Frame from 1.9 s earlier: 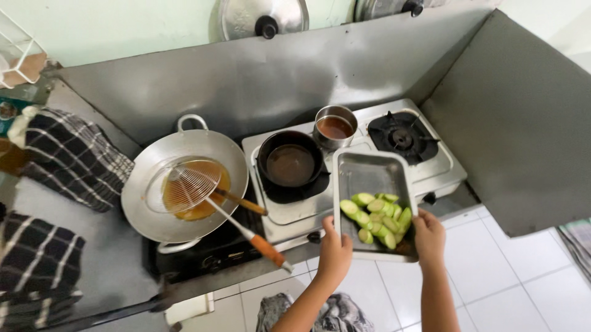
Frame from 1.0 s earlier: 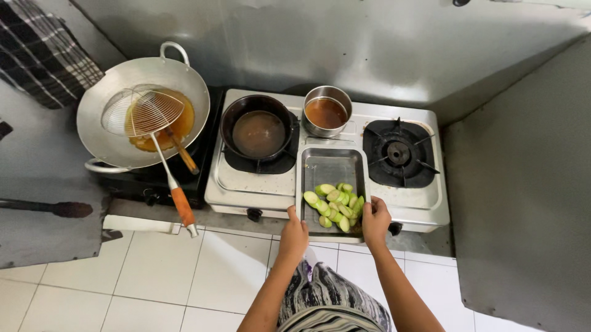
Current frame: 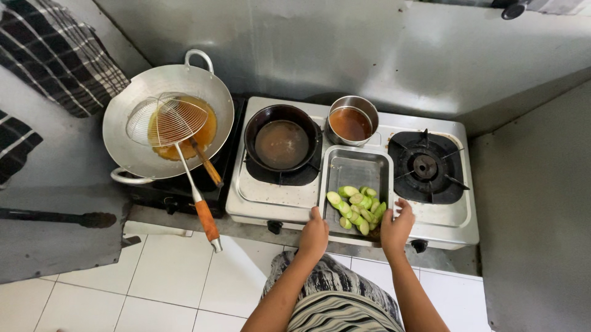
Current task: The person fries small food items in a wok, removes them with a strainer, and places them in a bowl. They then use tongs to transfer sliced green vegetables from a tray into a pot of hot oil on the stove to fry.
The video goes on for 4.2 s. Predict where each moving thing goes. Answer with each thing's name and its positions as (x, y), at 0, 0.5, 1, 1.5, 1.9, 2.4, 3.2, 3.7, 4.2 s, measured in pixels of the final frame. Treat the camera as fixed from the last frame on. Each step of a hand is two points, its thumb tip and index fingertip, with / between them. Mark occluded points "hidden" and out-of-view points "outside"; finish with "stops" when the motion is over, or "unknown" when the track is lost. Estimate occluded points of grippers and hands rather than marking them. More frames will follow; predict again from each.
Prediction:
black tongs: (51, 217) (51, 217) (51, 217) (51, 217) (51, 217) (51, 217) (15, 178) outside (64, 167)
left hand: (326, 220)/(317, 213) (326, 219)/(318, 211) (326, 219)/(318, 208) (322, 213)/(316, 203) (304, 219)/(305, 210) (160, 210)/(161, 200) outside outside (26, 248)/outside
right hand: (390, 210)/(398, 202) (340, 209)/(346, 191) (336, 213)/(341, 196) (351, 200)/(350, 196) (331, 204)/(329, 199) (195, 193)/(191, 187) (21, 200)/(21, 185) (50, 196)/(41, 183) (39, 186)/(27, 183)

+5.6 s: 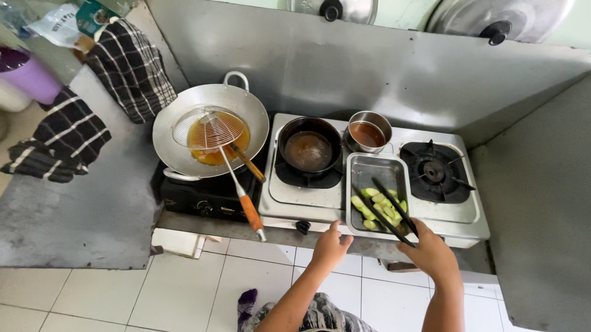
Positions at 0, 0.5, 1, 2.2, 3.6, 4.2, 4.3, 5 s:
black tongs: (390, 218) (394, 220) (407, 223) (392, 204) (341, 163) (402, 191) (410, 202) (415, 208)
green vegetable slice: (357, 202) (357, 202) (357, 202) (362, 177) (312, 147) stops
left hand: (351, 238)/(338, 221) (356, 233)/(351, 223) (357, 232)/(348, 218) (356, 231)/(346, 217) (358, 230)/(351, 207) stops
right hand: (398, 247)/(412, 221) (407, 237)/(402, 219) (422, 243)/(421, 219) (403, 219)/(403, 198) (357, 170)/(355, 159) (412, 206)/(416, 183) (422, 217)/(423, 194) (433, 220)/(427, 200)

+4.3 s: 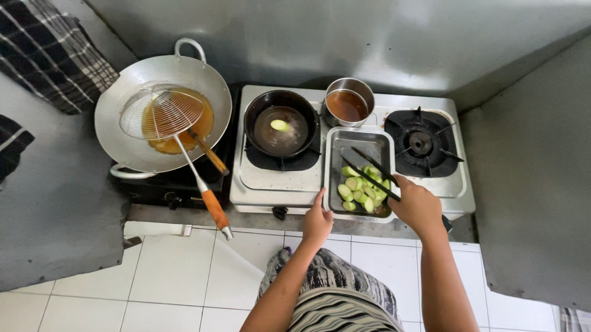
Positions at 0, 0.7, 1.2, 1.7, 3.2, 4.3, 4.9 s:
black tongs: (383, 182) (390, 186) (374, 167) (318, 142) (387, 217) (373, 190) (315, 149)
green vegetable slice: (350, 172) (355, 165) (337, 139) (289, 124) stops
green vegetable slice: (344, 192) (344, 192) (344, 192) (344, 192) (344, 192) (333, 160) (280, 136)
right hand: (392, 201)/(395, 176) (405, 202)/(400, 180) (386, 188)/(383, 165) (334, 154)/(330, 144) (398, 232)/(391, 206) (379, 212)/(383, 184) (330, 162)/(322, 143)

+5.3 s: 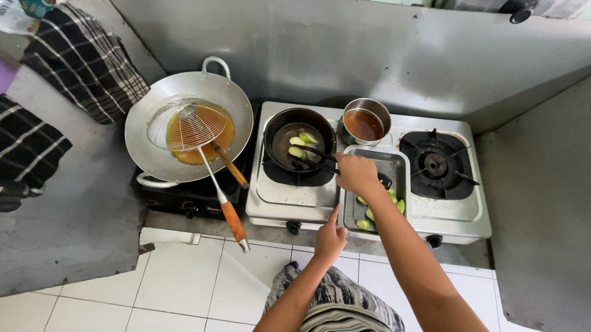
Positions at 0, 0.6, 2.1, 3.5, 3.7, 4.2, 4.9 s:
black tongs: (327, 162) (376, 183) (347, 161) (422, 216) (422, 215) (394, 185) (328, 165)
green vegetable slice: hidden hidden hidden (384, 192) (383, 190) (354, 155) (296, 155)
right hand: (344, 175)/(337, 158) (384, 204)/(384, 177) (366, 175)/(356, 157) (432, 237)/(431, 213) (431, 234)/(431, 210) (403, 208)/(405, 184) (341, 183)/(336, 164)

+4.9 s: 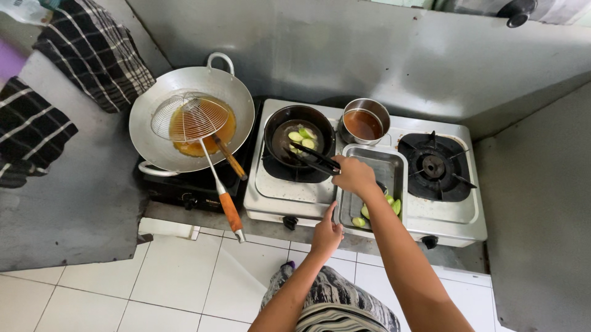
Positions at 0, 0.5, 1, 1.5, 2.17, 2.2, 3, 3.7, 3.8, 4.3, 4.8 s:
black tongs: (325, 163) (380, 187) (414, 214) (407, 212) (401, 201) (401, 199) (310, 162) (364, 185) (379, 194) (409, 226) (406, 218)
green vegetable slice: hidden hidden (378, 190) (378, 190) (369, 175) (368, 173) (283, 148) stops
right hand: (338, 181)/(333, 162) (389, 209)/(392, 184) (425, 235)/(427, 212) (416, 235)/(419, 206) (405, 221)/(410, 197) (405, 219)/(410, 196) (322, 177)/(319, 156) (367, 207)/(374, 180) (384, 219)/(392, 193) (418, 247)/(420, 222) (415, 235)/(412, 214)

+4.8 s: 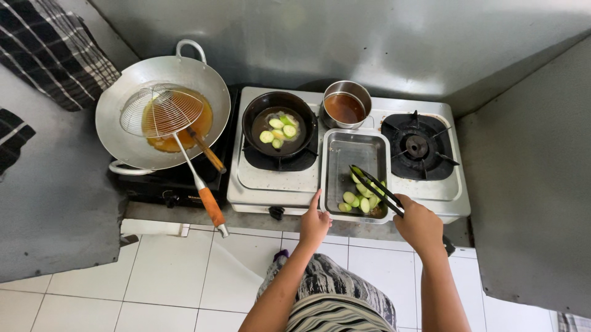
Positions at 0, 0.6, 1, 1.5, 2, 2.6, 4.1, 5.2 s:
black tongs: (390, 200) (324, 153) (313, 149) (380, 183) (389, 199) (343, 160) (405, 208) (381, 199)
green vegetable slice: (356, 176) (290, 131) (288, 142) stops
green vegetable slice: hidden hidden hidden (357, 177) (358, 174) (305, 135) (264, 122) (264, 122)
green vegetable slice: hidden hidden hidden hidden hidden hidden (366, 188) (354, 175)
right hand: (398, 217)/(395, 196) (339, 168)/(332, 149) (328, 165)/(321, 148) (389, 203)/(392, 180) (398, 218)/(398, 197) (356, 175)/(350, 155) (412, 230)/(417, 206) (396, 220)/(394, 200)

